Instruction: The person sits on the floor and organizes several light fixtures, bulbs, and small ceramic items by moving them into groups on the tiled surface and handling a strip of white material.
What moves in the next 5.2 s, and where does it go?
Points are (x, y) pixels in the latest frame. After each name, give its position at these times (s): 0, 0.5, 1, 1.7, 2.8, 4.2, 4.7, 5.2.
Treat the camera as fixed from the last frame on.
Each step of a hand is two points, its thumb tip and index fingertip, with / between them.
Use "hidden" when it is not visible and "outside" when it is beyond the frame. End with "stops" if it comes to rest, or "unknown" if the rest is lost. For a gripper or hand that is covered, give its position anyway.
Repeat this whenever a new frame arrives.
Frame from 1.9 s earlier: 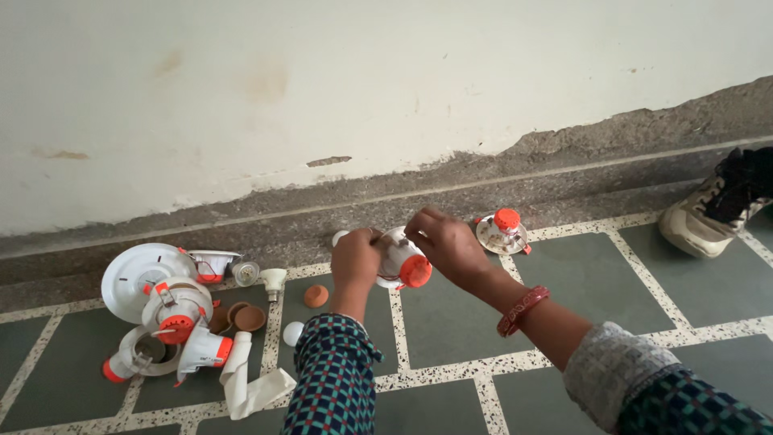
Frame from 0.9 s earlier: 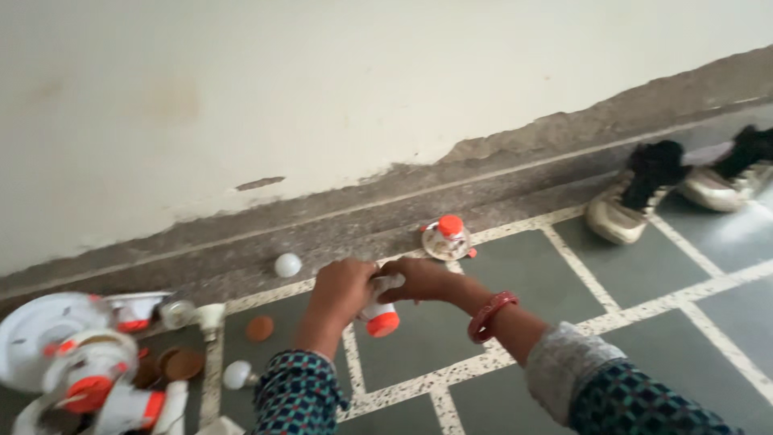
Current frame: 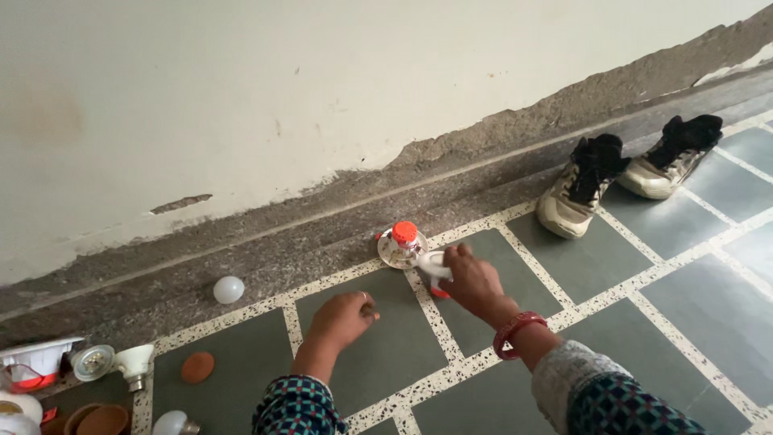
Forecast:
white downlight with pale lens: (436, 271) (440, 288) (461, 286) (461, 286) (454, 284) (448, 238) (443, 223) (437, 215)
white downlight with amber lens: (402, 244) (402, 244) (402, 244) (397, 257) (384, 280) (393, 249) (394, 234) (390, 227)
left hand: (374, 318)/(370, 306) (381, 324)/(373, 314) (399, 323)/(391, 308) (378, 328)/(356, 319) (367, 270)/(363, 273) (394, 267)/(390, 263) (401, 257)/(394, 254) (394, 279)/(394, 279)
right hand: (440, 285)/(444, 261) (450, 311)/(444, 291) (442, 244)/(437, 231) (410, 261)/(395, 241) (464, 276)/(467, 278) (463, 240)/(463, 242) (455, 225)/(454, 228) (414, 275)/(411, 279)

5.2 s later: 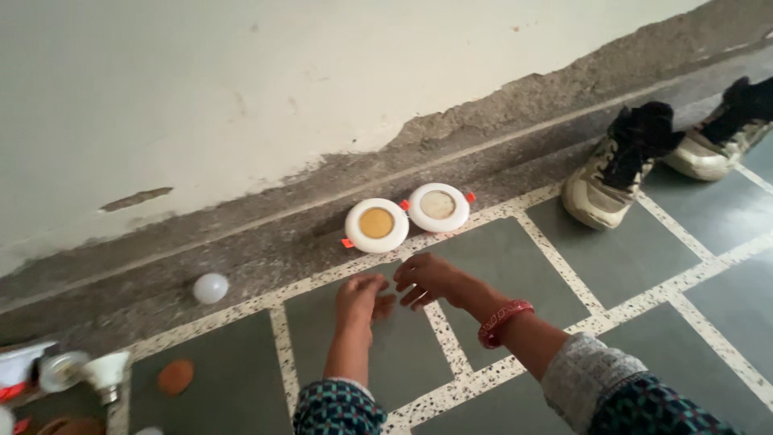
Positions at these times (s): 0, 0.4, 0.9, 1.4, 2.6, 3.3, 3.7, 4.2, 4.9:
white downlight with dark yellow lens: outside outside outside outside (178, 335) (421, 271) (450, 263) (436, 262) (429, 258)
left hand: (379, 278)/(379, 277) (307, 342)/(306, 338) outside outside (124, 385)/(123, 369) (391, 284)/(393, 283) (425, 275)/(424, 274) (420, 283)/(413, 276) (419, 282)/(411, 276)
right hand: (401, 276)/(398, 279) (322, 360)/(318, 347) outside outside (173, 332)/(181, 318) (445, 265)/(441, 255) (474, 257)/(471, 248) (462, 253)/(459, 241) (454, 248)/(456, 243)

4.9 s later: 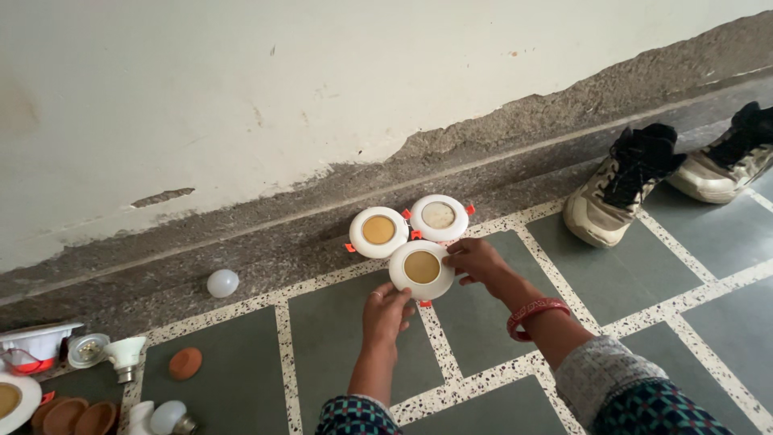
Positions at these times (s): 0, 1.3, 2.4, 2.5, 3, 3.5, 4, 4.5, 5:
beige recessed spotlight with orange cap: outside outside outside outside outside (36, 408) (248, 286) (495, 282) (480, 264)
left hand: (409, 290)/(403, 285) (346, 248)/(348, 253) outside outside outside (13, 434)/(25, 414) (213, 303)/(225, 295) (498, 305)/(478, 296) (494, 279)/(473, 277)
right hand: (445, 260)/(448, 255) (350, 252)/(340, 244) outside outside outside (52, 375)/(77, 364) (279, 255)/(284, 243) (512, 261)/(502, 251) (511, 260)/(497, 238)

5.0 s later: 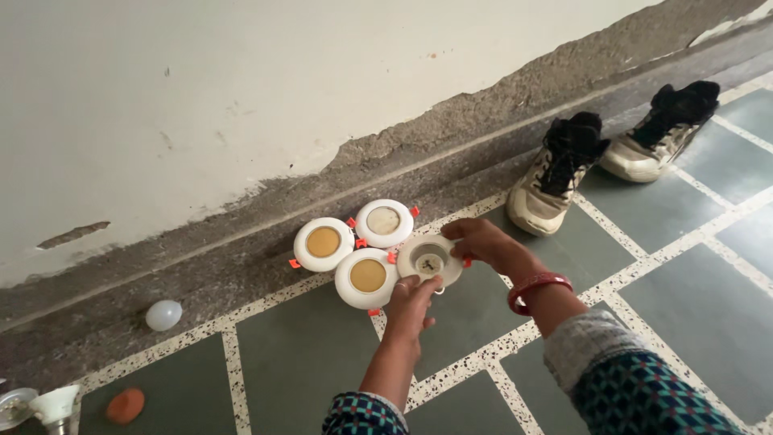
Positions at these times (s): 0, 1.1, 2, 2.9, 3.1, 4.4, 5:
beige recessed spotlight with orange cap: (429, 262) (421, 253) (424, 233) (428, 229) (445, 230) (416, 263) (413, 255)
left hand: (438, 278)/(421, 277) (440, 275)/(419, 268) (432, 276)/(411, 268) (424, 279)/(406, 274) (423, 280)/(407, 275) (387, 285)/(387, 284) (253, 299)/(252, 293)
right hand: (458, 255)/(444, 235) (444, 258)/(436, 230) (439, 226)/(437, 217) (440, 228)/(443, 221) (439, 242)/(453, 239) (452, 301)/(450, 290) (299, 335)/(272, 302)

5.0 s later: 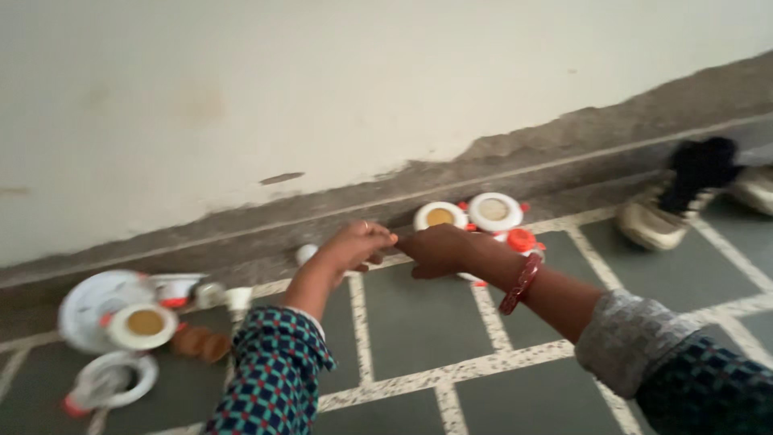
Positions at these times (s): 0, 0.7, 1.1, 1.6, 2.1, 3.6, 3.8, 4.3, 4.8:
white light trim ring: (121, 378) (121, 378) (121, 378) (121, 378) (100, 383) (414, 242) (524, 270) (646, 339) (682, 322)
left hand: (394, 239)/(389, 239) (173, 328)/(175, 337) (188, 334)/(194, 341) (66, 396)/(67, 407) (90, 383)/(89, 388) (387, 236)/(394, 239) (501, 256)/(502, 264) (619, 329)/(619, 321) (614, 327)/(618, 321)
right hand: (420, 276)/(401, 249) (320, 328)/(296, 309) (271, 321)/(259, 308) (151, 386)/(130, 363) (144, 412)/(122, 389) (451, 239)/(451, 234) (560, 276)/(559, 270) (673, 368)/(667, 372) (639, 330)/(646, 328)

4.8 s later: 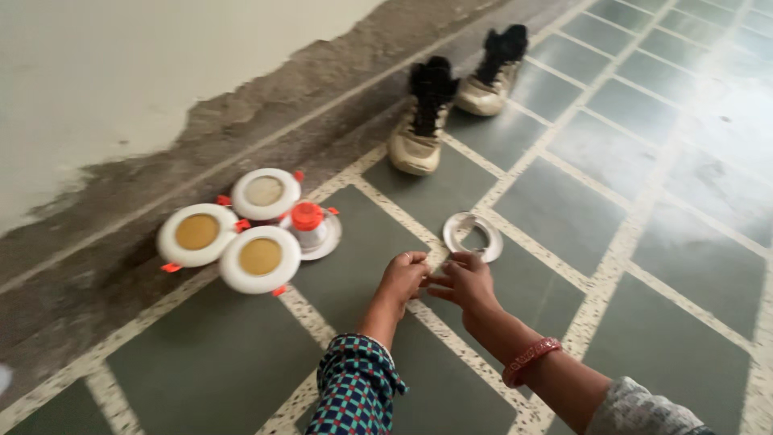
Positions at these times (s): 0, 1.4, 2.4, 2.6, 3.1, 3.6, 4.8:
left hand: (428, 268)/(428, 257) outside outside outside outside outside outside
right hand: (448, 263)/(450, 255) outside outside outside outside outside outside

